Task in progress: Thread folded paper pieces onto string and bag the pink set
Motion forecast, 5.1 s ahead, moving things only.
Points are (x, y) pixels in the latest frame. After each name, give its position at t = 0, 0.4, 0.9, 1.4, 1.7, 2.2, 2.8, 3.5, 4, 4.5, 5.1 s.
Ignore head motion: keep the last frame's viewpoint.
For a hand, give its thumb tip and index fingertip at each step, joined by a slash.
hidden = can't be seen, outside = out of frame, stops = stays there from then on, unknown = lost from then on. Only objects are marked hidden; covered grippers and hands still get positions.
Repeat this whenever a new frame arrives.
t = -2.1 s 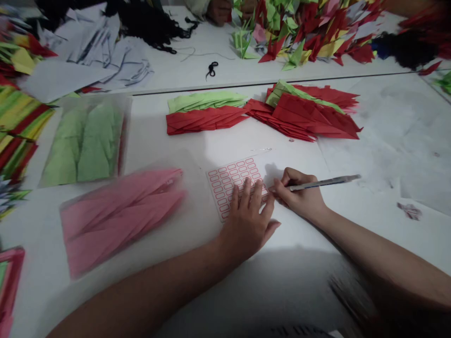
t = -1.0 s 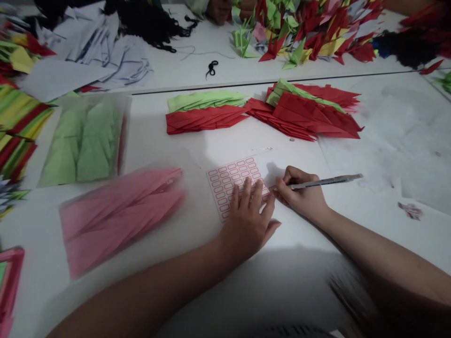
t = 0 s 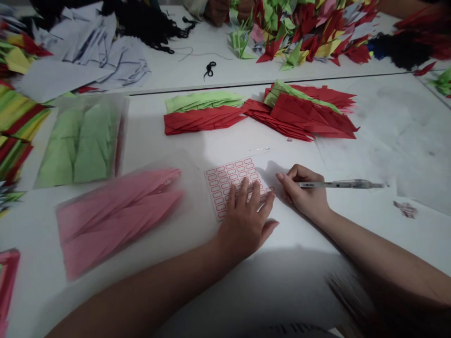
ballpoint pen: (334, 185) (321, 187) (319, 187) (319, 187) (320, 187) stops

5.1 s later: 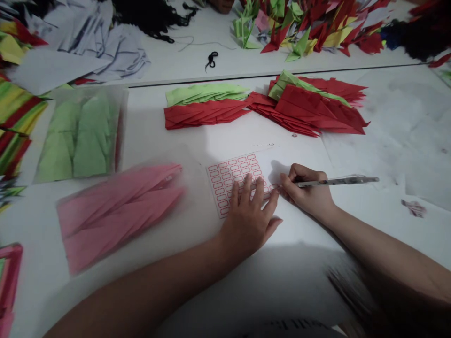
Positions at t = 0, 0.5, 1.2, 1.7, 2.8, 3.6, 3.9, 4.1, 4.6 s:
ballpoint pen: (330, 182) (329, 182) (343, 162) (345, 167) stops
sheet of red-bordered labels: (247, 182) (247, 182) (247, 182) (253, 179) (254, 179) (258, 178) (261, 158) (250, 156) (237, 160)
small white label sticker: hidden hidden hidden hidden hidden hidden (285, 180) (277, 182) (269, 181)
left hand: (280, 221)/(277, 191) (280, 220)/(276, 191) (266, 211)/(272, 195) (267, 208)/(273, 194) (266, 208)/(274, 194) (280, 215)/(281, 207) (298, 218)/(294, 209) (283, 202)/(274, 199) (273, 188)/(269, 188)
right hand: (280, 178)/(292, 188) (278, 180)/(291, 188) (342, 147)/(327, 139) (284, 197)/(284, 182) (284, 195)/(283, 187) (299, 175)/(297, 149) (310, 169)/(304, 157) (300, 175)/(290, 163) (278, 194)/(275, 175)

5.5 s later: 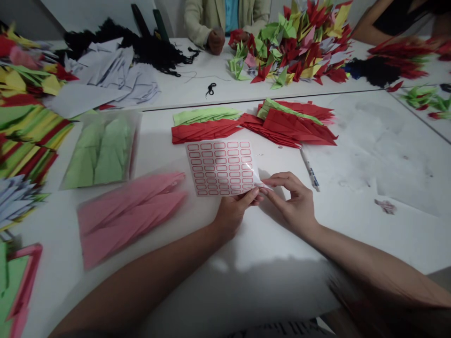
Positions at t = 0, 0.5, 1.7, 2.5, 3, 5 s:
sheet of red-bordered labels: (231, 169) (234, 168) (242, 167) (236, 171) (231, 166) (399, 180)
clear bag of pink folded papers: (135, 214) (135, 214) (135, 214) (135, 214) (135, 214) (183, 219)
left hand: (258, 189)/(259, 189) (259, 191)/(261, 192) (242, 176)/(249, 174) (242, 182)/(240, 175) (235, 175)/(239, 176) (207, 226)/(196, 196)
right hand: (264, 190)/(263, 182) (262, 190)/(266, 185) (267, 188)/(264, 188) (265, 193)/(263, 194) (286, 182)/(294, 164) unknown

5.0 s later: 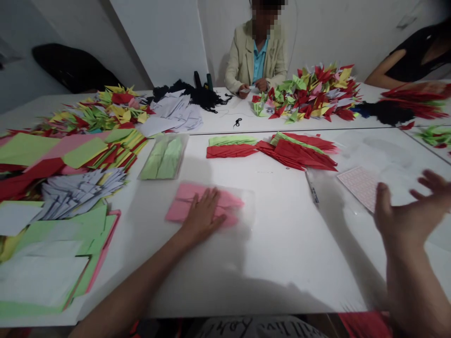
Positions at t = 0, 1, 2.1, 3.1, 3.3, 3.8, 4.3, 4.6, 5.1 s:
clear bag of pink folded papers: (209, 207) (241, 195) stops
left hand: (225, 215)/(220, 193) (249, 218)/(252, 192) (253, 225)/(255, 195) (225, 226)/(218, 234) (221, 225)/(217, 233) (265, 270)/(264, 238) (264, 267)/(251, 228) (264, 266)/(251, 227) (264, 263)/(252, 226)

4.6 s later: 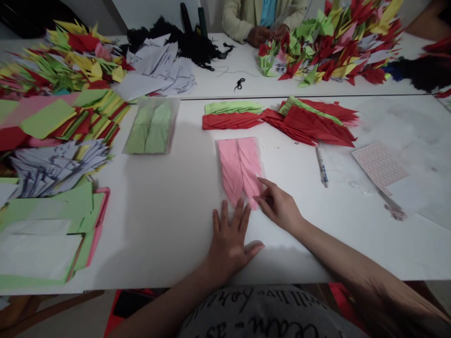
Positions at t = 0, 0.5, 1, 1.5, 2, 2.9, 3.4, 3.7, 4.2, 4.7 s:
clear bag of pink folded papers: (240, 171) (240, 171) (238, 171) (243, 170) (242, 182) (239, 185) stops
small white label sticker: hidden (256, 181) (258, 185) (260, 175) hidden hidden hidden hidden (277, 171) (267, 184)
left hand: (263, 244)/(251, 207) (263, 242)/(252, 206) (229, 184)/(228, 179) (233, 164)/(227, 143) (242, 191)/(242, 169) (255, 198)/(254, 166) (261, 210)/(274, 190) (260, 212)/(274, 191) (259, 214)/(274, 191) (258, 216)/(274, 193)
right hand: (259, 199)/(260, 179) (265, 204)/(258, 187) (252, 218)/(246, 197) (261, 206)/(260, 181) (266, 202)/(274, 160) (268, 211)/(268, 159) (267, 210)/(268, 158) (267, 205)/(266, 157) (283, 167)/(283, 172) (269, 177)/(270, 183)

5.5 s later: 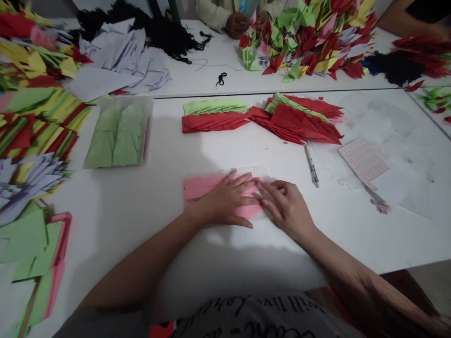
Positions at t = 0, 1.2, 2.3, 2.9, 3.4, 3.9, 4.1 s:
clear bag of pink folded papers: (227, 197) (228, 197) (225, 198) (224, 198) (224, 198) (218, 199) (217, 202)
left hand: (252, 230)/(264, 202) (249, 236)/(263, 207) (235, 215)/(223, 179) (235, 214)/(221, 180) (231, 211)/(204, 175) (219, 212)/(188, 177) (211, 212)/(182, 181)
right hand: (264, 202)/(262, 183) (258, 213)/(252, 191) (233, 222)/(229, 179) (232, 222)/(225, 181) (232, 221)/(225, 182) unknown

